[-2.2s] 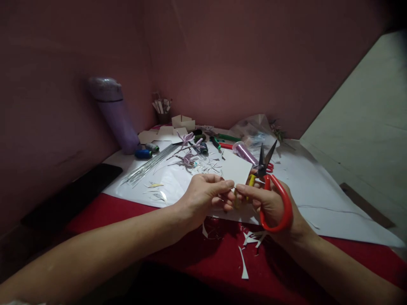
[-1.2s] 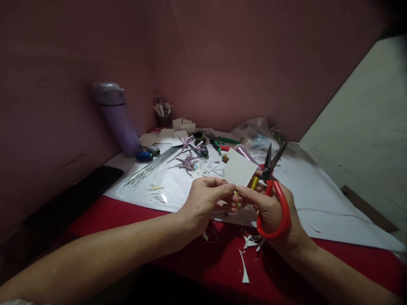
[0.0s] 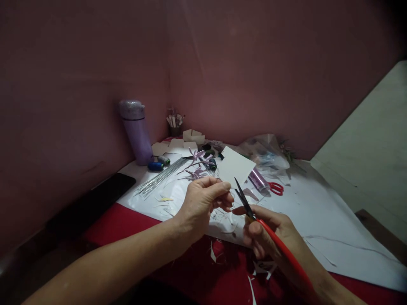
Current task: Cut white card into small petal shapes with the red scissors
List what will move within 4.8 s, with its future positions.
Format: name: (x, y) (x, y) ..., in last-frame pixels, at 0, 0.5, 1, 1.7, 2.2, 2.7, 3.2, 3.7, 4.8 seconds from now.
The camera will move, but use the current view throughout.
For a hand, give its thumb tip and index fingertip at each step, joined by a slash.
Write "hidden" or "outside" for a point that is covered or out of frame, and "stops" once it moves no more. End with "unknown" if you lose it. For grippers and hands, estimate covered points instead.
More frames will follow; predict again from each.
large red and yellow scissors: (255, 219) (257, 221) (257, 222) (257, 221) (254, 220) (252, 220) (247, 246) stops
white card: (235, 167) (239, 173) (240, 172) (241, 172) (237, 169) (233, 159) (228, 172) (229, 181) (232, 185)
left hand: (231, 182)/(225, 190) (234, 188)/(228, 195) (235, 188)/(228, 196) (236, 189)/(227, 198) (234, 186)/(231, 197) (232, 179)/(230, 189) (232, 192)/(232, 201) (238, 204)/(235, 211) (245, 208)/(244, 214)
right hand: (244, 221)/(234, 216) (247, 219)/(234, 221) (248, 220)/(249, 240) (247, 218)/(236, 223) (262, 221)/(240, 225) (260, 212)/(234, 223) (255, 239)/(222, 235) (248, 250)/(224, 221) (244, 241)/(226, 224)

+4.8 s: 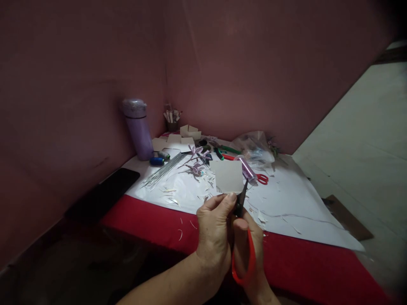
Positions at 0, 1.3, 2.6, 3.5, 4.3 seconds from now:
large red and yellow scissors: (239, 220) (246, 232) (256, 236) (251, 233) (254, 234)
white card: (228, 176) (232, 179) (246, 184) (245, 182) (249, 183)
left hand: (237, 193)/(237, 198) (231, 196)/(228, 201) (239, 195)/(231, 202) stops
right hand: (236, 215)/(222, 207) (241, 228)/(232, 236) (259, 228)/(246, 247) (270, 238)/(236, 239) (268, 234)/(241, 240)

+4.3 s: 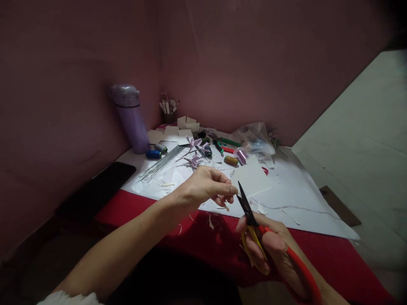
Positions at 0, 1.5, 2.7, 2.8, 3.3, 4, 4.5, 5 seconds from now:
large red and yellow scissors: (257, 229) (278, 188) (273, 186) (272, 186) (268, 182) (239, 214) (236, 207) (236, 208)
white card: (252, 177) (257, 169) (252, 166) (251, 166) (247, 164) (233, 154) (234, 157) (236, 159)
left hand: (245, 188)/(234, 195) (246, 185)/(243, 186) (239, 176)/(235, 180) (238, 176)/(234, 180) (236, 175)/(232, 179) (221, 165)/(218, 168) (223, 169)/(219, 172) (224, 171)/(220, 174)
right hand: (273, 231)/(242, 235) (246, 181)/(248, 185) (241, 179)/(241, 187) (240, 178)/(240, 186) (235, 175)/(237, 182) (235, 207)/(220, 209) (234, 200)/(219, 201) (235, 201)/(220, 201)

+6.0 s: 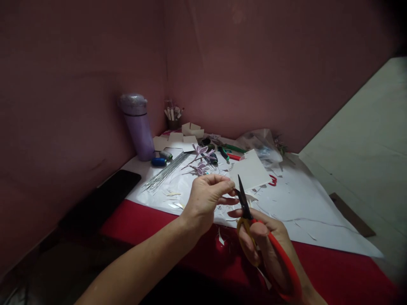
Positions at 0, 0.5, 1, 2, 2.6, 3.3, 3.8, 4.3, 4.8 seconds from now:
white card: (250, 171) (253, 175) (250, 177) (248, 177) (248, 178) (253, 180) stops
left hand: (239, 182)/(233, 186) (240, 184)/(236, 189) (239, 185)/(235, 190) (238, 185)/(234, 190) (236, 187)/(233, 190) (238, 190)/(235, 194) stops
right hand: (251, 219)/(233, 216) (253, 222)/(233, 219) (251, 223)/(231, 218) (240, 221)/(233, 221) (236, 224)/(233, 220) (242, 230)/(234, 225) (239, 226)/(233, 221) (238, 226)/(233, 224) (241, 232)/(235, 224)

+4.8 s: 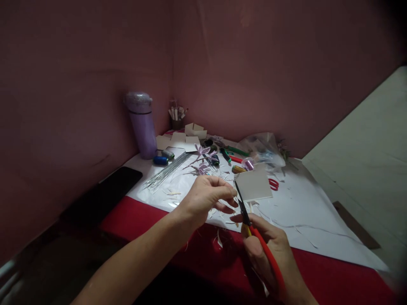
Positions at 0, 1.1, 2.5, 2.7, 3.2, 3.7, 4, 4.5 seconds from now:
large red and yellow scissors: (250, 227) (251, 228) (271, 187) (284, 186) (282, 191) (280, 197) (282, 200) (285, 203)
white card: (253, 183) (258, 187) hidden hidden (230, 168) stops
small white card petal piece: hidden hidden (257, 178) (264, 176) (256, 182) (253, 191) (254, 192) (257, 196)
left hand: (239, 193)/(235, 195) (240, 196)/(235, 199) (261, 176)/(255, 179) (268, 174)/(262, 179) (261, 183)/(256, 189) (254, 188)/(250, 192) (255, 191)/(252, 195) (261, 195)/(256, 199)
right hand: (240, 234)/(234, 226) (245, 239)/(236, 226) (252, 192)/(254, 178) (262, 192)/(266, 174) (258, 189)/(261, 181) (259, 199)/(261, 186) (261, 200)/(263, 188) (261, 199)/(265, 188)

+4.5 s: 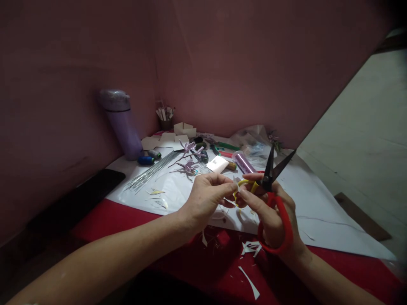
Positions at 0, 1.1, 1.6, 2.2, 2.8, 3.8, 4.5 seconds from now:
large red and yellow scissors: (268, 191) (268, 194) (276, 188) (263, 189) (268, 185) (266, 186) (251, 197)
small white card petal piece: (238, 187) (239, 190) (240, 188) (240, 198) (240, 194) (238, 194) (238, 189)
left hand: (242, 185)/(238, 190) (243, 186)/(238, 190) (244, 184)/(240, 188) (247, 198)/(241, 204) (248, 193)/(242, 200) (248, 195)/(239, 202) (238, 181)/(237, 188)
right hand: (243, 190)/(247, 177) (241, 192)/(248, 178) (247, 186)/(255, 173) (243, 190)/(245, 176) (243, 189)/(248, 174) (242, 188)/(244, 175) (244, 195)/(232, 199)

